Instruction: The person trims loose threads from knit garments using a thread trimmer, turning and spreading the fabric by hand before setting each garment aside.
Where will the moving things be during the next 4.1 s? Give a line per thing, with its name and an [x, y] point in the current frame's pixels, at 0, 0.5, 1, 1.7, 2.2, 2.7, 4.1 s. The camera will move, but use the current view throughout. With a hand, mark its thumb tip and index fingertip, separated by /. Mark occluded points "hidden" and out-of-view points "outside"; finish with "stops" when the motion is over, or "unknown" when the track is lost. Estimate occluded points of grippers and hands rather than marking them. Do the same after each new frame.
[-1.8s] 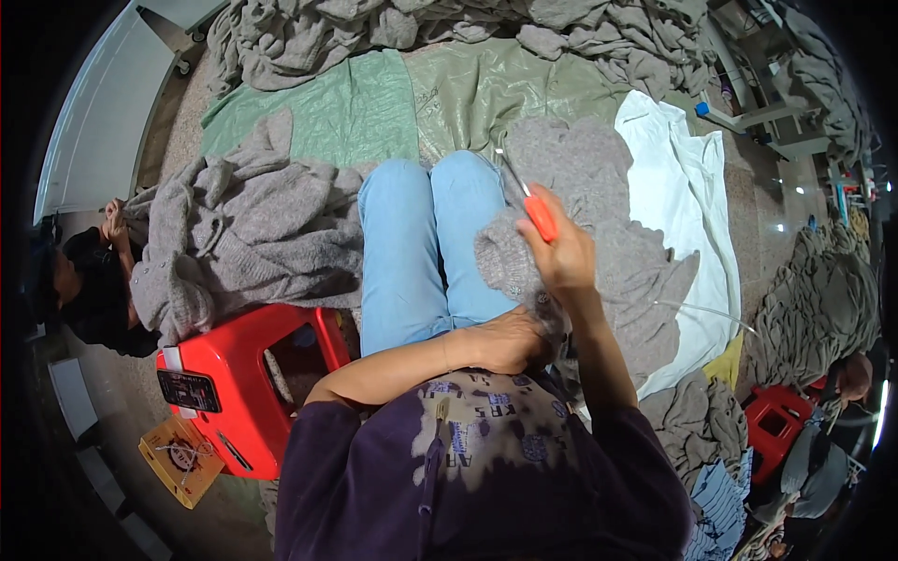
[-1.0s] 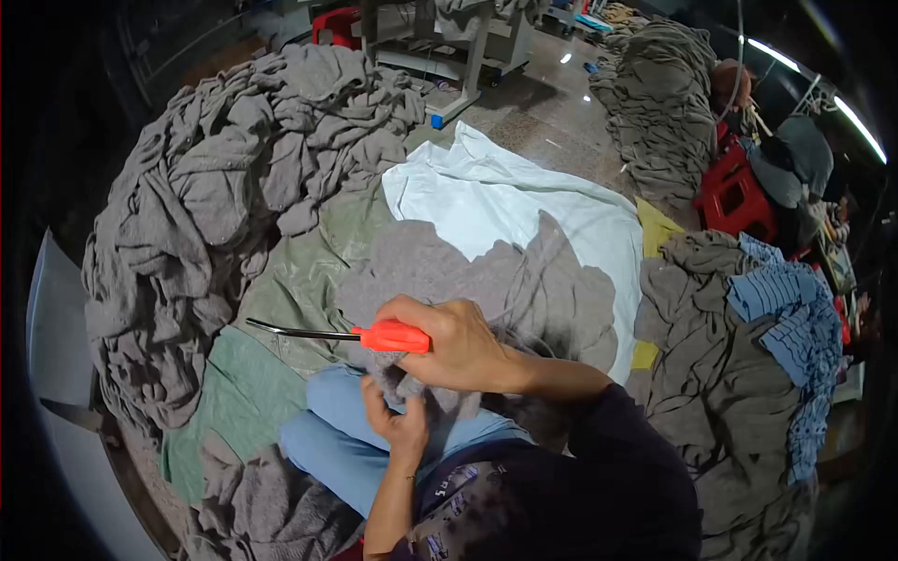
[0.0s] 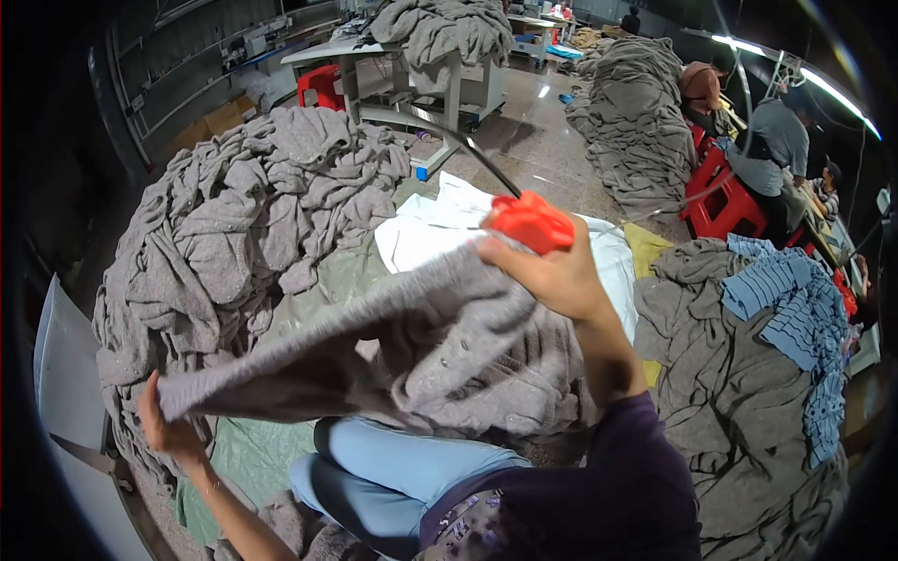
orange-handled thread trimmer: [525, 215] [530, 387] [347, 447] [376, 381] [311, 372] [432, 341] [373, 487]
grey knit garment: [428, 344] [369, 447] [352, 465] [340, 411] [237, 404] [338, 424] [355, 436]
left hand: [164, 399]/[153, 379] [400, 521]/[394, 514] [314, 479]/[303, 478] [291, 451]/[282, 439] [137, 386]/[133, 364] [265, 504]/[256, 491] [344, 505]/[340, 500]
right hand: [484, 256]/[493, 228] [543, 412]/[528, 398] [356, 460]/[347, 441] [386, 384]/[370, 372] [319, 404]/[307, 360] [429, 359]/[415, 347] [380, 491]/[383, 478]

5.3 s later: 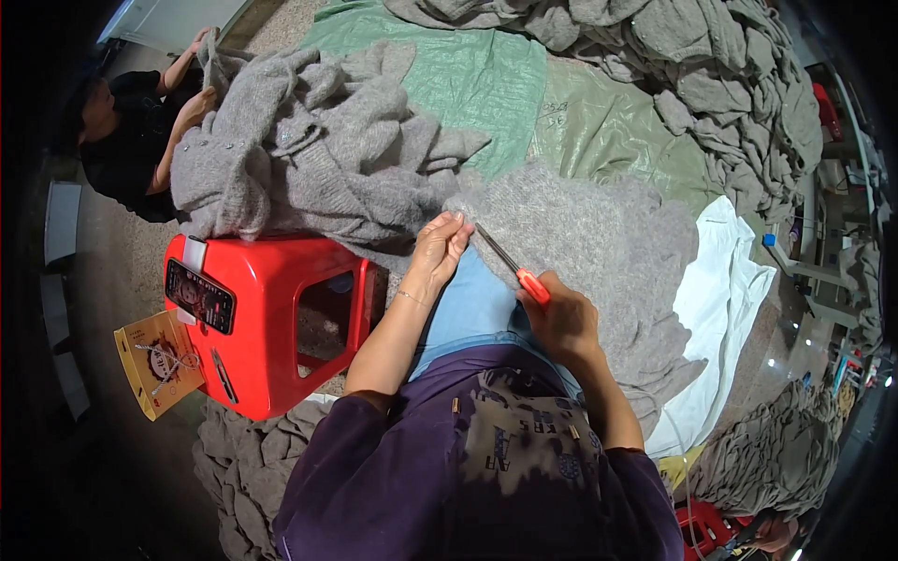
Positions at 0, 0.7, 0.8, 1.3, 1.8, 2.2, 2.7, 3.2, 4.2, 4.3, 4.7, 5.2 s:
orange-handled thread trimmer: [528, 282] [519, 284] [522, 278] [574, 328] [581, 334] [565, 320] [603, 293] [583, 317] [679, 319] [691, 318] [679, 281] [650, 286]
grey knit garment: [568, 238] [569, 237] [569, 239] [563, 244] [562, 241] [564, 237] [554, 232] [569, 235] [608, 247] [592, 200] [266, 193] [288, 163]
left hand: [459, 216]/[455, 216] [460, 220]/[460, 224] [460, 221]/[460, 224] [450, 210]/[451, 222] [450, 207]/[453, 212] [454, 196]/[460, 193] [535, 300]/[541, 293] [523, 284]/[517, 259] [578, 196]/[581, 192] [524, 90]/[534, 91] unknown
right hand: [523, 293]/[541, 293] [517, 294]/[537, 295] [520, 293]/[539, 294] [569, 338]/[585, 335] [574, 343]/[588, 342] [563, 328]/[576, 326] [588, 301]/[600, 303] [571, 331]/[592, 327] [667, 317]/[676, 305] [675, 312]/[684, 302] [667, 279]/[677, 265] [636, 288]/[645, 275]

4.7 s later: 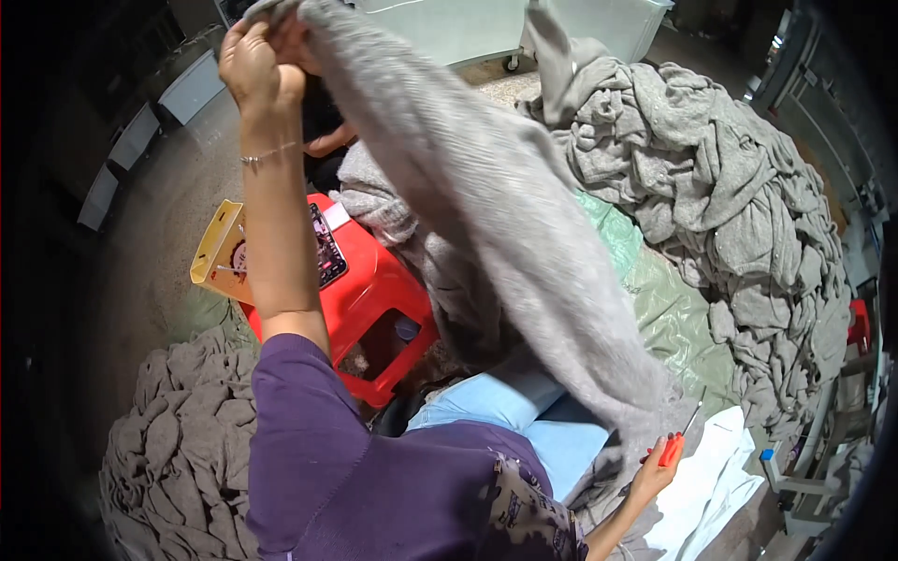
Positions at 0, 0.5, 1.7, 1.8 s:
orange-handled thread trimmer: [673, 446] [648, 445] [613, 379] [613, 377]
grey knit garment: [498, 217] [445, 217] [460, 242] [462, 240]
left hand: [257, 21]/[260, 11] [319, 58]/[307, 62] [415, 182]/[393, 169] [416, 180]/[394, 166]
right hand: [664, 440]/[676, 434] [636, 441]/[647, 436] [612, 383]/[631, 372] [612, 381]/[630, 369]

